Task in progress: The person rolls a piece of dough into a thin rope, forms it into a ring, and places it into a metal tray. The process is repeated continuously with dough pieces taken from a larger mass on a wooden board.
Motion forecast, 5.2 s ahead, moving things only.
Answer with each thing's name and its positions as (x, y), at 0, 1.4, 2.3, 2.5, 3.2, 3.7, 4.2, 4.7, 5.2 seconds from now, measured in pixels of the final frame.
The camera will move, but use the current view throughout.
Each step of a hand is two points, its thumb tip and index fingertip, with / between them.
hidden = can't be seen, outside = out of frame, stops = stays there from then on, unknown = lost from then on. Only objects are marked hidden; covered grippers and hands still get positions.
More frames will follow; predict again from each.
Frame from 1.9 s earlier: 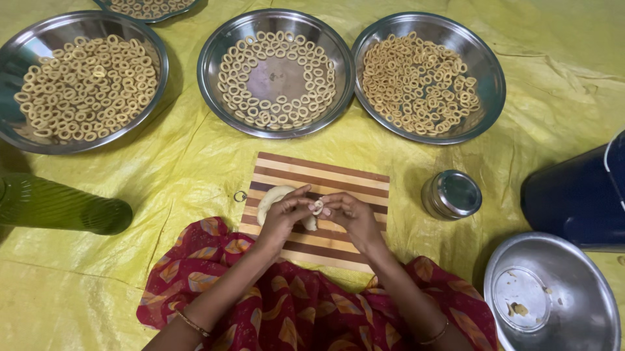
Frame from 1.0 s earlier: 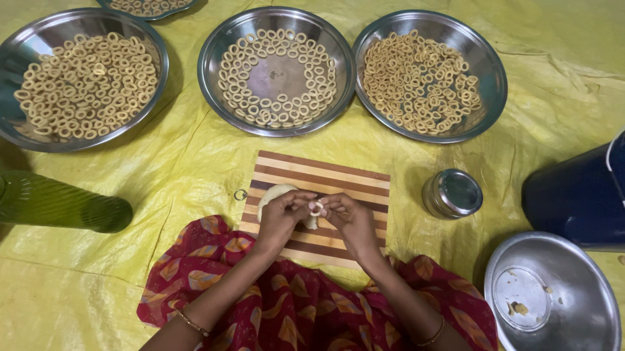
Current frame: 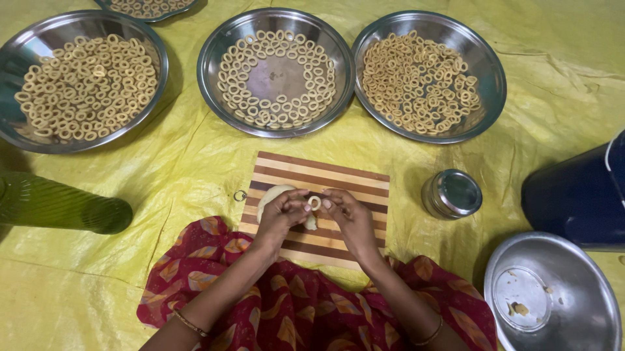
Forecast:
small dough ring: (314, 203) (288, 89) (297, 103) (297, 103) (293, 105) (293, 104) stops
left hand: (308, 208)/(310, 193) (274, 99)/(274, 89) (284, 118)/(287, 104) (275, 116)/(283, 98) (269, 116)/(282, 108) (268, 117)/(282, 103) (270, 112)/(280, 100) (322, 175)/(337, 167) (297, 213)/(319, 201)
right hand: (326, 208)/(324, 197) (310, 212)/(310, 206) (311, 215)/(309, 209) (311, 215)/(309, 209) (310, 214)/(309, 209) (310, 213)/(309, 208) (313, 214)/(312, 208) (321, 203)/(318, 197) (334, 234)/(333, 226)

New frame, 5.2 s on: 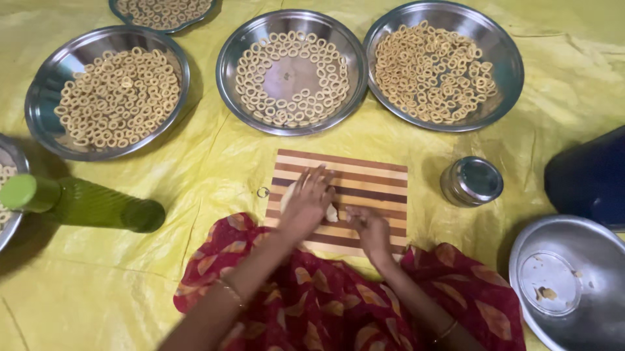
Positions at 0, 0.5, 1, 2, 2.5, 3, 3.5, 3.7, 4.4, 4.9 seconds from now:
thick coiled dough log: (292, 198) (292, 198) (292, 198) (305, 198) (311, 195) (312, 198) (308, 199) stops
left hand: (311, 198)/(331, 186) (311, 228)/(334, 209) (308, 232)/(333, 210) (293, 210)/(281, 199) (301, 210)/(290, 196) (285, 206)/(276, 186) (356, 250)/(360, 213) (351, 247)/(354, 211) (356, 241)/(357, 210) (358, 241)/(362, 208)
right hand: (347, 218)/(346, 211) (337, 225)/(340, 209) (338, 219)/(339, 211) (327, 221)/(335, 200) (348, 202)/(346, 187) (360, 214)/(359, 195) (366, 214)/(366, 207) (366, 216)/(364, 205) (362, 215)/(363, 211) (366, 213)/(368, 209)

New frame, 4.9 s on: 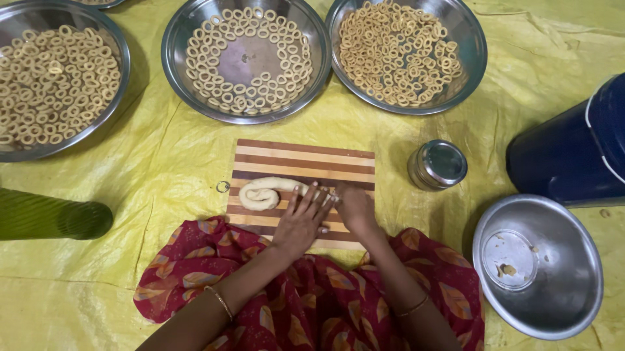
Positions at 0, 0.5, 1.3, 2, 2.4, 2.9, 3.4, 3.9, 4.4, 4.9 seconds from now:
small dough piece / ring: hidden hidden hidden (335, 188) (300, 205) hidden hidden hidden hidden hidden
left hand: (329, 230)/(333, 196) (326, 229)/(330, 198) (316, 222)/(332, 197) (294, 215)/(321, 209) (295, 185)/(305, 178) (309, 196)/(319, 176) (304, 189)/(318, 176) (304, 186)/(324, 180) (292, 195)/(321, 177) (293, 190)/(320, 181)
right hand: (336, 201)/(338, 196) (339, 203)/(335, 197) (341, 202)/(337, 195) (341, 191)/(342, 185) (304, 215)/(303, 209) (286, 201)/(292, 171) (303, 196)/(320, 166) (343, 181)/(353, 157) (310, 194)/(329, 165) (317, 184)/(333, 154)

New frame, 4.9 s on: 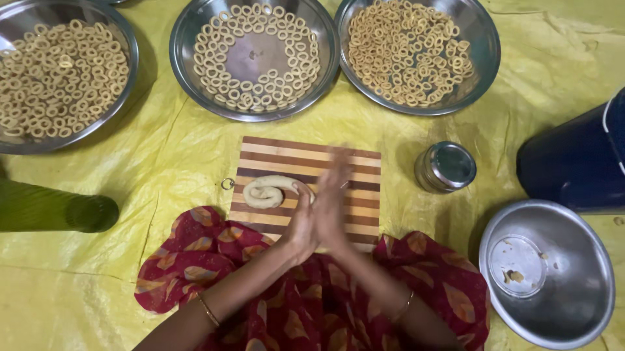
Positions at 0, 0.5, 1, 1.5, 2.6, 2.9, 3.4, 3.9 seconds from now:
small dough piece / ring: hidden (315, 204) hidden hidden hidden hidden hidden (276, 193)
left hand: (298, 187)/(326, 179) (290, 181)/(334, 180) (296, 189)/(327, 182) (300, 193)/(329, 186) (300, 193)/(322, 176) (313, 207)/(331, 179) (305, 194)/(328, 182) (241, 166)/(291, 147)
right hand: (322, 182)/(339, 152) (331, 172)/(344, 150) (300, 186)/(314, 152) (329, 197)/(339, 161) (304, 192)/(312, 155) (294, 209)/(296, 159) (313, 181)/(312, 146) (290, 211)/(293, 196)

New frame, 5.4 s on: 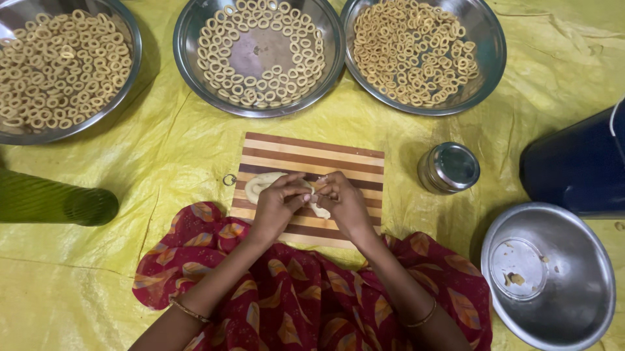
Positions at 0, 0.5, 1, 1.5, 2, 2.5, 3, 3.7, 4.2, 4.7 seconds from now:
small dough piece / ring: (311, 192) (309, 195) (302, 183) (299, 180) (303, 185) (306, 185) (304, 188) (294, 184) (233, 92) (266, 72)
left hand: (308, 199)/(311, 191) (307, 199)/(305, 193) (299, 189)/(302, 180) (295, 186)/(296, 183) (296, 186)/(300, 186) (297, 187)/(299, 186) (296, 189)/(300, 187) (290, 189)/(293, 185) (228, 98)/(223, 96) (268, 73)/(262, 67)
right hand: (315, 197)/(321, 183) (320, 193)/(322, 181) (321, 201)/(315, 193) (318, 197)/(312, 190) (316, 186)/(304, 182) (310, 192)/(308, 182) (312, 191)/(310, 184) (317, 183)/(317, 171) (312, 167)/(308, 160) (311, 179)/(308, 174)

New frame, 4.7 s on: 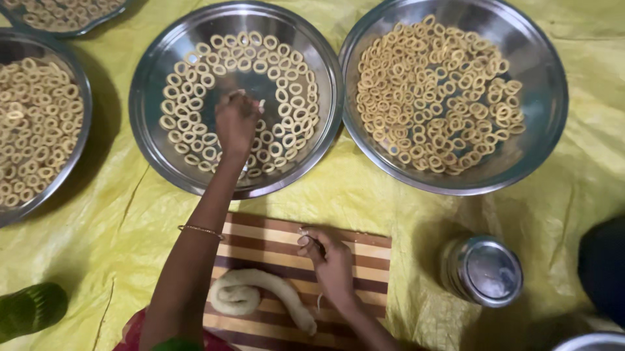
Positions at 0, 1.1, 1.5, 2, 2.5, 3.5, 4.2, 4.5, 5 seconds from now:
thick coiled dough log: (254, 292) (254, 292) (254, 292) (254, 292) (254, 292) (247, 282) (251, 278) (244, 284) (244, 284)
small dough piece / ring: (259, 105) (266, 114) (269, 119) stops
small dough lump: hidden hidden hidden hidden hidden (326, 258) (351, 235) (310, 268) (289, 321)
left hand: (260, 109)/(252, 103) (268, 112)/(277, 106) (244, 288)/(276, 275) (288, 300)/(300, 302) (297, 288)/(316, 266) (308, 274)/(313, 260) (310, 280)/(316, 264) (295, 253)/(295, 227) (275, 264)/(321, 247)
right hand: (306, 242)/(304, 234) (305, 240)/(302, 231) (305, 229)/(305, 220) (330, 266)/(324, 262) (332, 261)/(333, 253) (328, 272)/(324, 257) (350, 240)/(346, 232) (318, 273)/(314, 260) (298, 298)/(305, 252)

